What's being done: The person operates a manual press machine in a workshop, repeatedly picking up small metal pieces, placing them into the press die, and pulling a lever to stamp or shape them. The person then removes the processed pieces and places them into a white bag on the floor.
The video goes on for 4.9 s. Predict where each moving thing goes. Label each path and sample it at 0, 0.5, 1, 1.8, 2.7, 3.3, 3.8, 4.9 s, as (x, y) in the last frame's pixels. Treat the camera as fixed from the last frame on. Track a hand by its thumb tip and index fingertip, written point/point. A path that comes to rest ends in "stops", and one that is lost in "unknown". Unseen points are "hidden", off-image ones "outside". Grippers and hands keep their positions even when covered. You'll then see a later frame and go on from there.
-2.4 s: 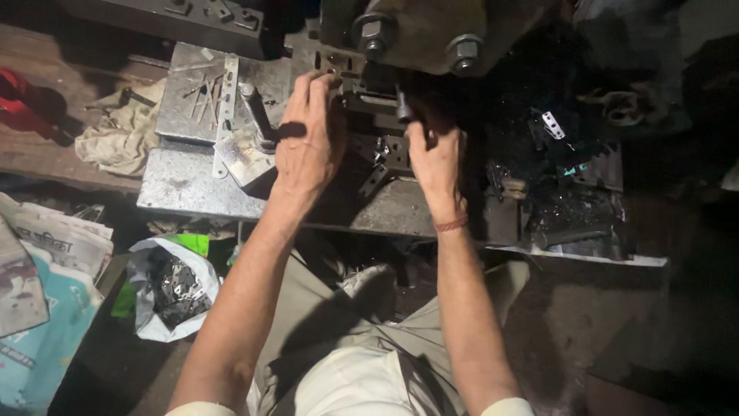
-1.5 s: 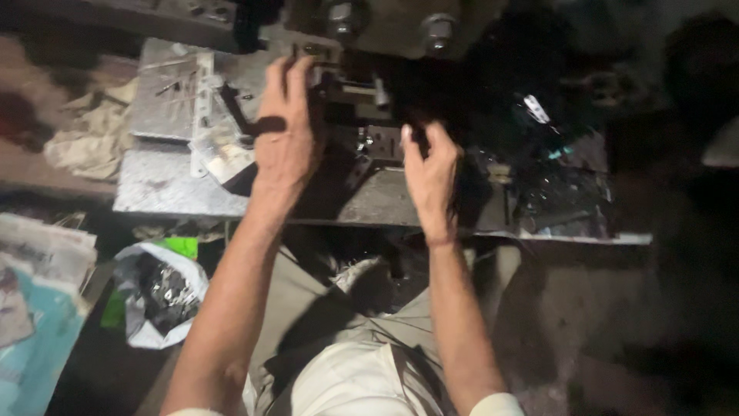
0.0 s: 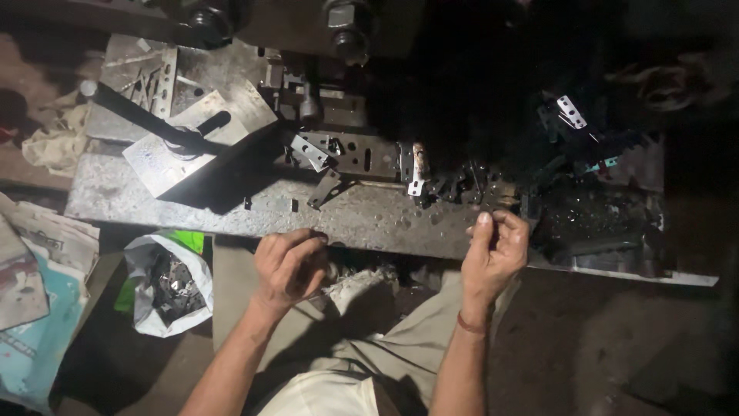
perforated metal strip: (479, 199) (497, 193) (522, 193) (404, 112) (402, 113) (401, 114) hidden (354, 110)
left hand: (321, 254)/(317, 235) outside/(415, 406) outside (234, 162)/(232, 83) (263, 143)/(225, 84) (252, 144)/(220, 108) (241, 136)/(197, 91) (240, 142)/(211, 96)
right hand: (485, 217)/(493, 215) (501, 223)/(509, 222) (504, 218)/(512, 219) (382, 146)/(387, 135) (357, 127)/(371, 124) (376, 150)/(378, 144) (359, 151)/(365, 164) (372, 137)/(387, 130)

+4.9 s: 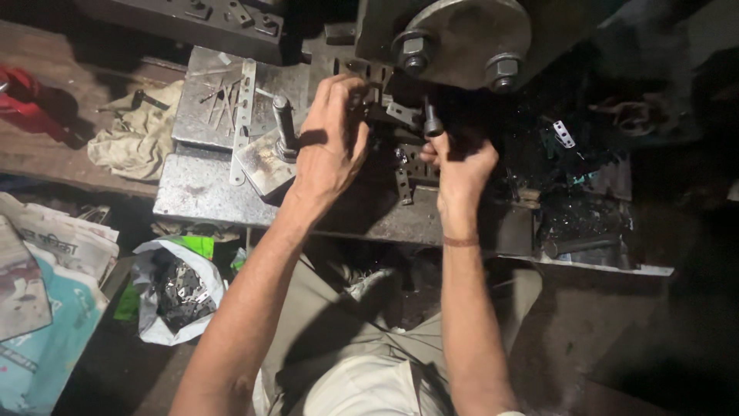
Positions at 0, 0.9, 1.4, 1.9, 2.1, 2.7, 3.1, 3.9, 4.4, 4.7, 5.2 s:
perforated metal strip: (403, 113) hidden hidden hidden hidden (346, 101) (376, 142) (376, 142) (376, 142) (376, 142) hidden
perforated metal strip: hidden hidden hidden hidden hidden (505, 186) (508, 184) (501, 193) (442, 211) (406, 218) (405, 180)
left hand: (360, 124)/(358, 83) (349, 133)/(371, 87) (347, 130)/(366, 81) (354, 129)/(360, 85) (359, 121)/(354, 82) (365, 107)/(354, 106) (362, 124)/(354, 126) (418, 221)/(408, 215) (431, 209)/(422, 179) (394, 197)/(393, 187) (337, 122)/(365, 60)
right hand: (437, 131)/(448, 126) (430, 123)/(433, 128) (435, 120)/(441, 113) (438, 131)/(441, 123) (469, 181)/(481, 167) (503, 200)/(509, 196) (509, 205)/(512, 202) (518, 209)/(512, 199) (454, 219)/(458, 204) (411, 233)/(412, 218) (437, 120)/(440, 128)

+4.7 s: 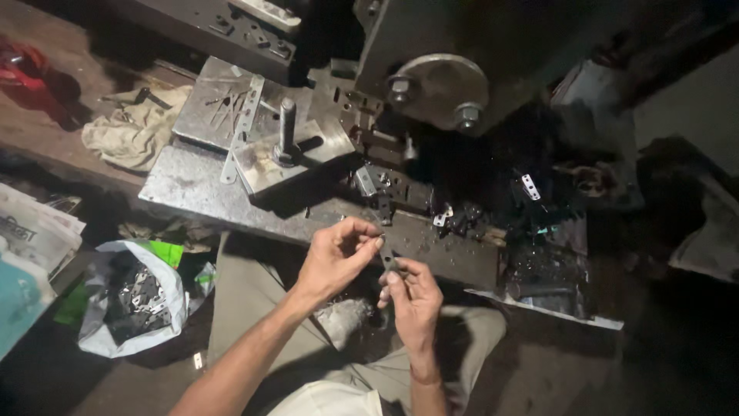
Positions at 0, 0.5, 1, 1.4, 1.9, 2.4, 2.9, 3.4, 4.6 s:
perforated metal strip: (389, 261) (392, 224) (395, 187) (397, 157) (422, 195) (433, 222) (431, 223) (408, 221) (397, 154)
left hand: (379, 241)/(380, 231) (334, 166)/(366, 116) (356, 156)/(366, 113) (363, 163)/(367, 127) (346, 173)/(355, 147) (388, 234)/(399, 197) (362, 253)/(382, 227) (390, 234)/(385, 199) (353, 176)/(371, 141)
right hand: (392, 276)/(395, 262) (426, 174)/(428, 181) (442, 179)/(443, 170) (425, 181)/(429, 177) (436, 213)/(436, 202) (442, 242)/(448, 230) (439, 241)/(446, 227) (424, 237)/(428, 224) (427, 177)/(433, 170)

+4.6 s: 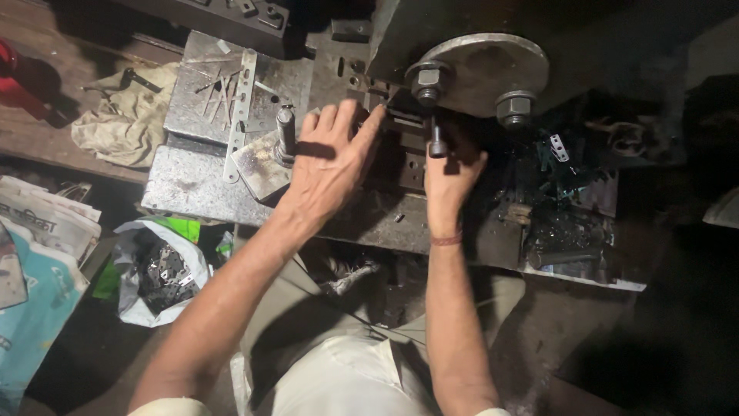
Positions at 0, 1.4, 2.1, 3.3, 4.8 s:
left hand: (360, 143)/(378, 104) (332, 208)/(319, 173) (328, 206)/(310, 170) (193, 265)/(181, 253) (350, 285)/(356, 272)
right hand: (436, 139)/(443, 131) (368, 194)/(365, 176) (336, 212)/(337, 172) (202, 288)/(182, 269) (458, 182)/(476, 178)

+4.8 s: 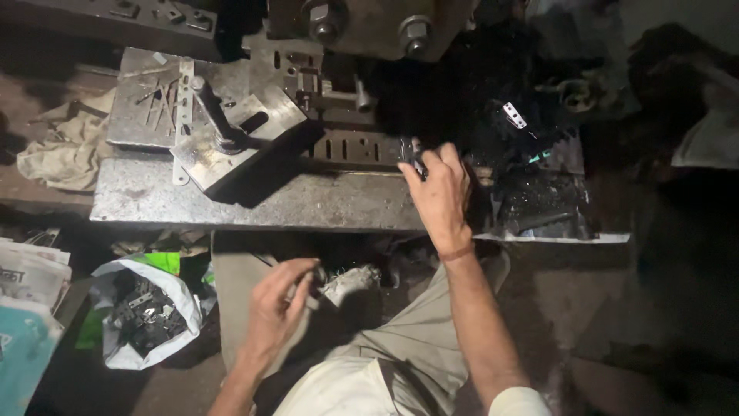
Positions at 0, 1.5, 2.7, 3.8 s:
perforated metal strip: (417, 159) hidden (408, 164) (366, 115)
left hand: (308, 278)/(313, 264) (287, 149)/(317, 86) (330, 161)/(312, 153) (303, 134)/(319, 93)
right hand: (405, 164)/(421, 159) (407, 144)/(417, 145) (428, 180)/(437, 169) (382, 113)/(400, 113)

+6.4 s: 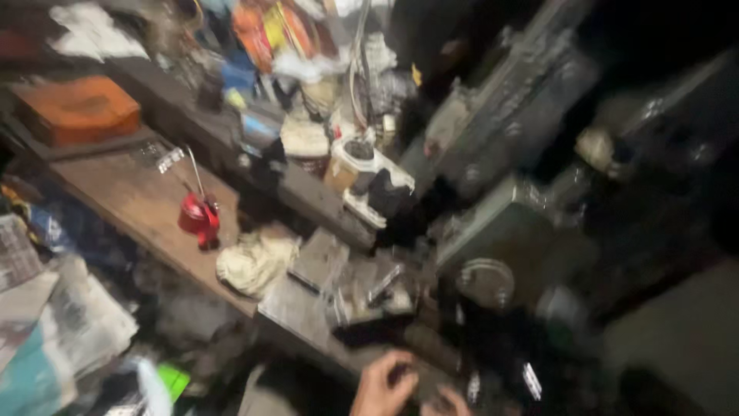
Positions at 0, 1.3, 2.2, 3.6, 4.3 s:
perforated metal strip: hidden hidden hidden (461, 357) (439, 321)
left hand: (414, 372)/(411, 358) (423, 315)/(447, 288) (432, 319)/(442, 291) (453, 355)/(453, 333) (422, 320)/(439, 298)

